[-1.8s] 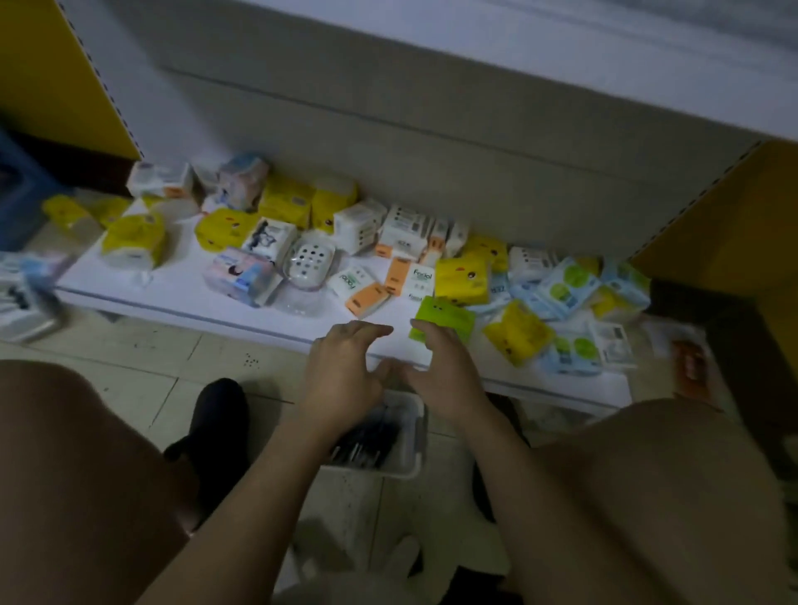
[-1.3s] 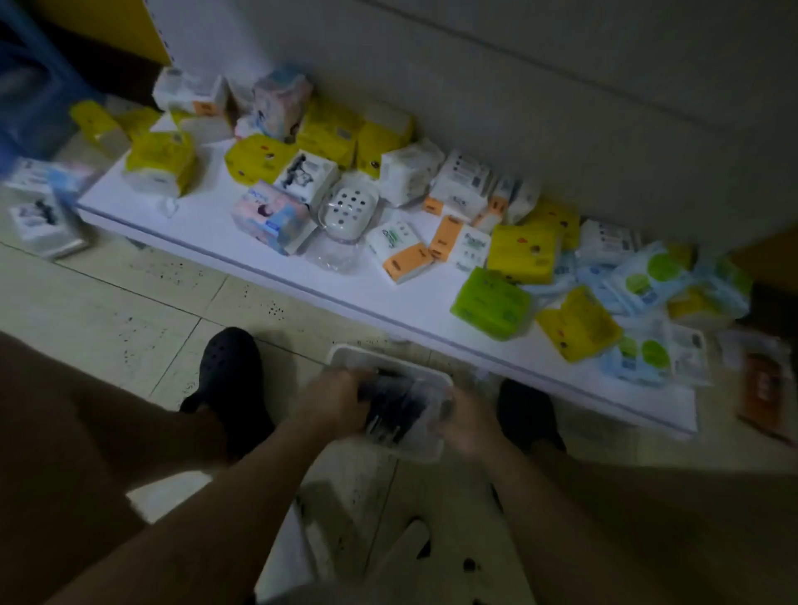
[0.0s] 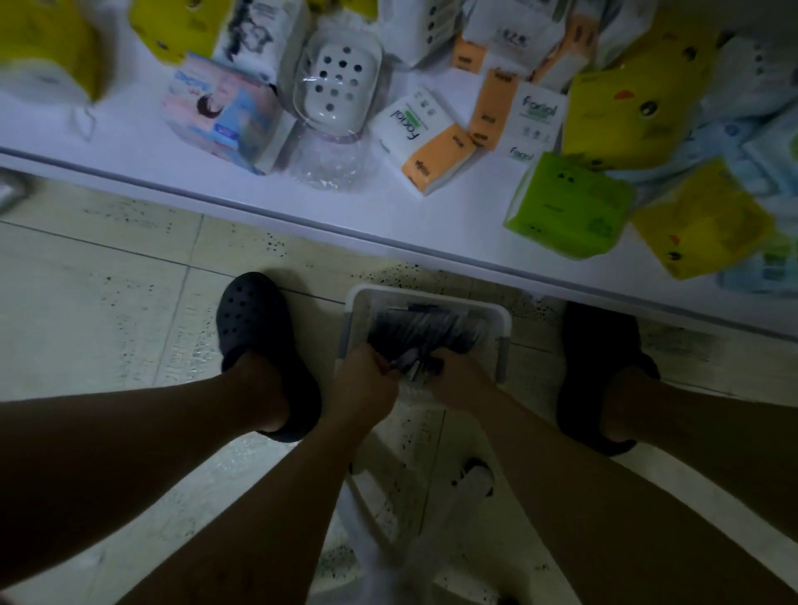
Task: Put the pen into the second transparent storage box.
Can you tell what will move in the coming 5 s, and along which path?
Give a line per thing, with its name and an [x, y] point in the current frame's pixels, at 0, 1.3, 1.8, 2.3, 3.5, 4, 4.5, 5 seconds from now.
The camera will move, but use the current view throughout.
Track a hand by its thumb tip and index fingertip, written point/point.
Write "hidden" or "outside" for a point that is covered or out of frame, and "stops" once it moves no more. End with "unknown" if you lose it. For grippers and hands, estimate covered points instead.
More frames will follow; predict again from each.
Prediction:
left hand: [394, 369]/[391, 372] [564, 285]/[550, 315] unknown
right hand: [429, 374]/[428, 358] [540, 338]/[547, 307] unknown

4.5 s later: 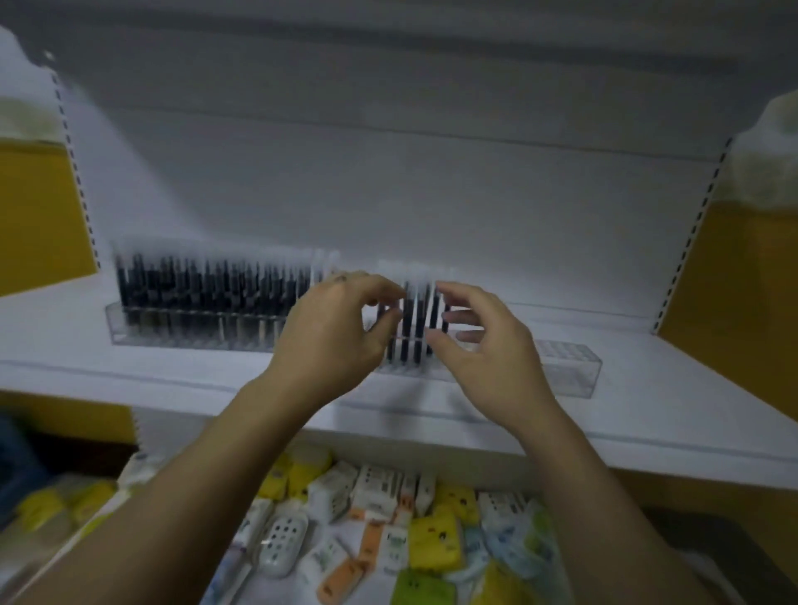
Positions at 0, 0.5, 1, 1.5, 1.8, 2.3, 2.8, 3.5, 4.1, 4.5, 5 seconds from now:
black pen with clear cap: hidden hidden hidden hidden hidden hidden hidden hidden hidden outside [290, 563]
black pen with clear cap: hidden hidden hidden hidden hidden hidden hidden hidden hidden outside [332, 594]
left hand: [399, 304]/[405, 286] [346, 546]/[348, 514] outside outside outside outside outside outside outside outside [292, 565]/[295, 569]
right hand: [430, 325]/[434, 278] [373, 545]/[381, 502] outside outside outside outside outside outside outside outside outside

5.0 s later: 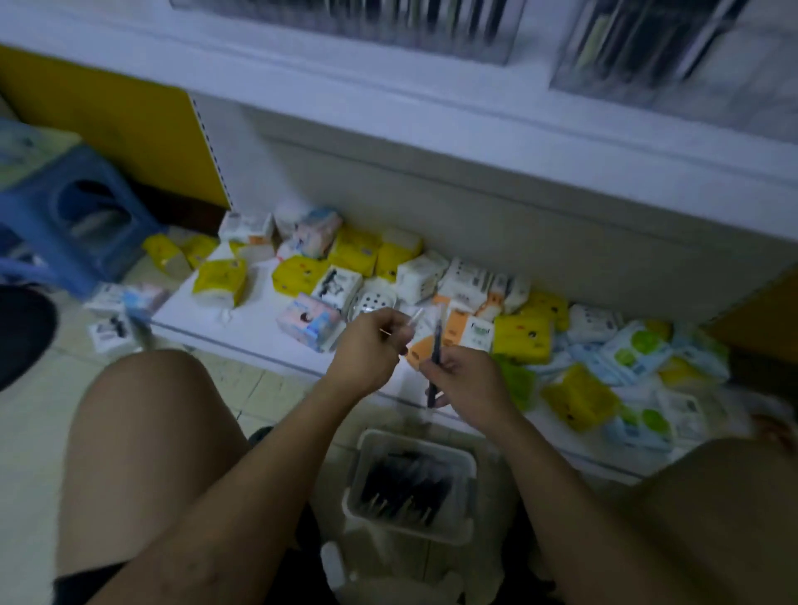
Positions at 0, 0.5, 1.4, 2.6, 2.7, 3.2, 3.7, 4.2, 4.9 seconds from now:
black pen with clear cap: [407, 324] [510, 255] outside outside outside outside stops
black pen with clear cap: [435, 358] [541, 274] outside outside outside outside stops
left hand: [408, 326]/[411, 331] [544, 190]/[577, 135] outside outside outside outside [473, 333]/[469, 309] [406, 445]/[402, 426] [391, 503]/[383, 500]
right hand: [418, 364]/[429, 381] [557, 232]/[532, 255] outside outside outside [778, 47]/outside [488, 352]/[498, 315] [443, 460]/[447, 436] [418, 490]/[423, 481]

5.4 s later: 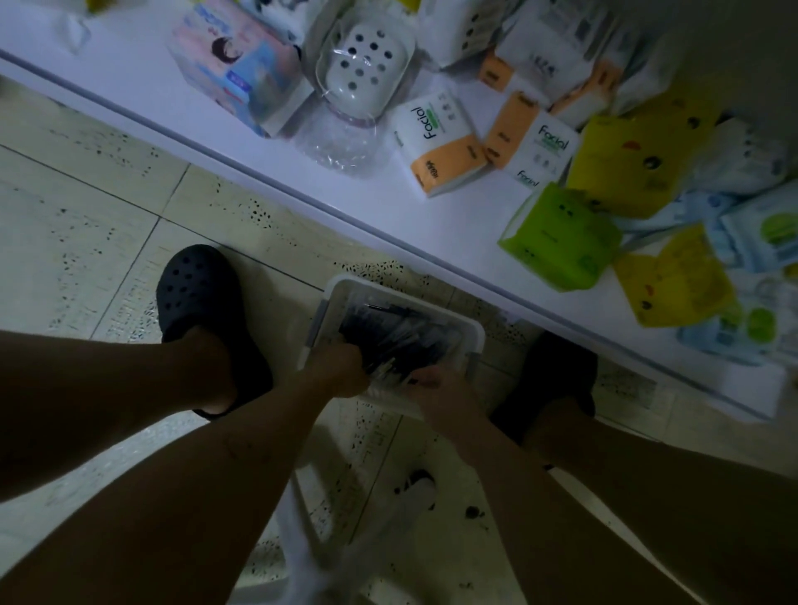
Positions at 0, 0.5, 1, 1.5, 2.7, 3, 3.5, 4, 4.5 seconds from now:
left hand: [365, 377]/[354, 376] [370, 357]/[379, 360] [345, 369]/[355, 348] [334, 357]/[344, 352] unknown
right hand: [407, 379]/[409, 369] [407, 389]/[406, 391] [390, 377]/[384, 369] [388, 379]/[387, 398] unknown

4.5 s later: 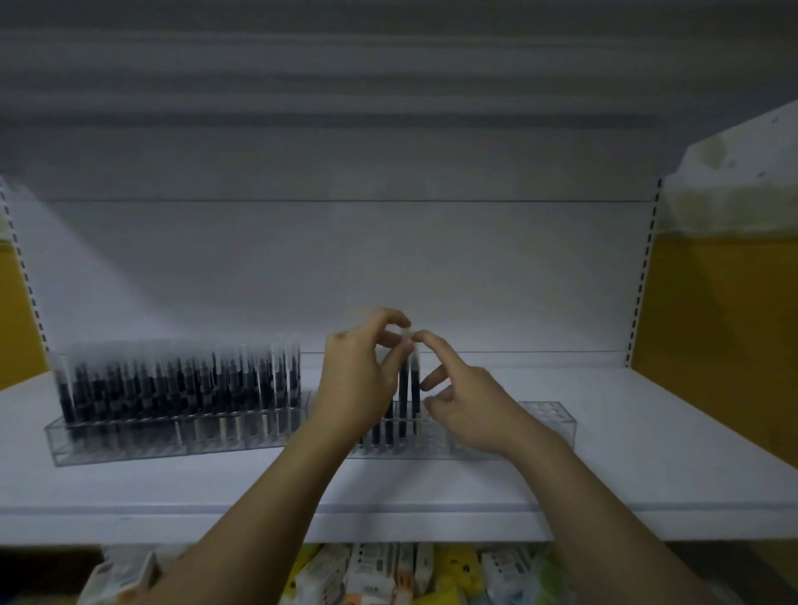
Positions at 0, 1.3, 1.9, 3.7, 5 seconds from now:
left hand: [410, 342]/[410, 327] outside outside outside outside
right hand: [422, 395]/[408, 329] outside outside outside outside

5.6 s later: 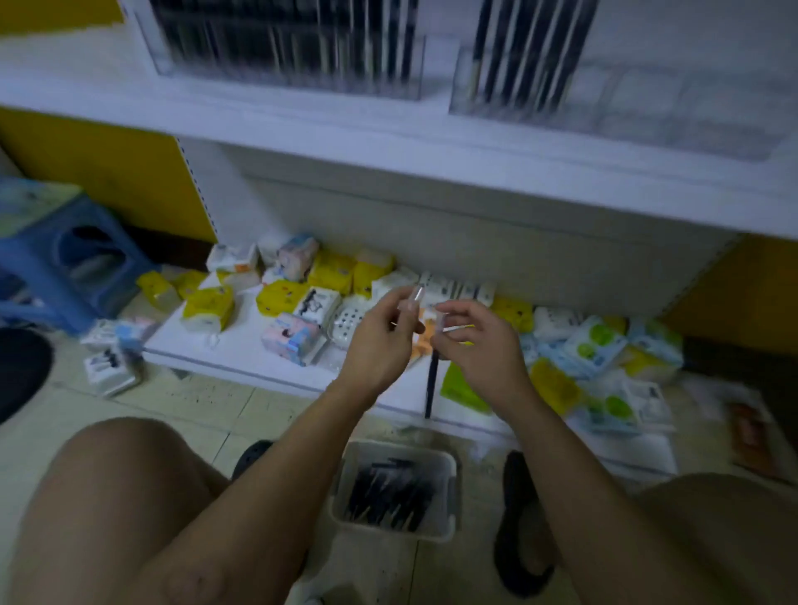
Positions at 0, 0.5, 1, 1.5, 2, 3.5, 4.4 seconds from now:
black pen with clear cap: [413, 307] [512, 152] outside outside outside [602, 17] hidden
black pen with clear cap: [434, 365] [569, 169] outside outside outside [622, 19] hidden
left hand: [413, 300]/[421, 288] [548, 93]/[564, 41] outside outside outside [439, 352]/[434, 315] [381, 478]/[382, 470]
right hand: [431, 337]/[436, 311] [573, 117]/[607, 53] outside outside outside [459, 368]/[468, 327] [415, 497]/[417, 495]

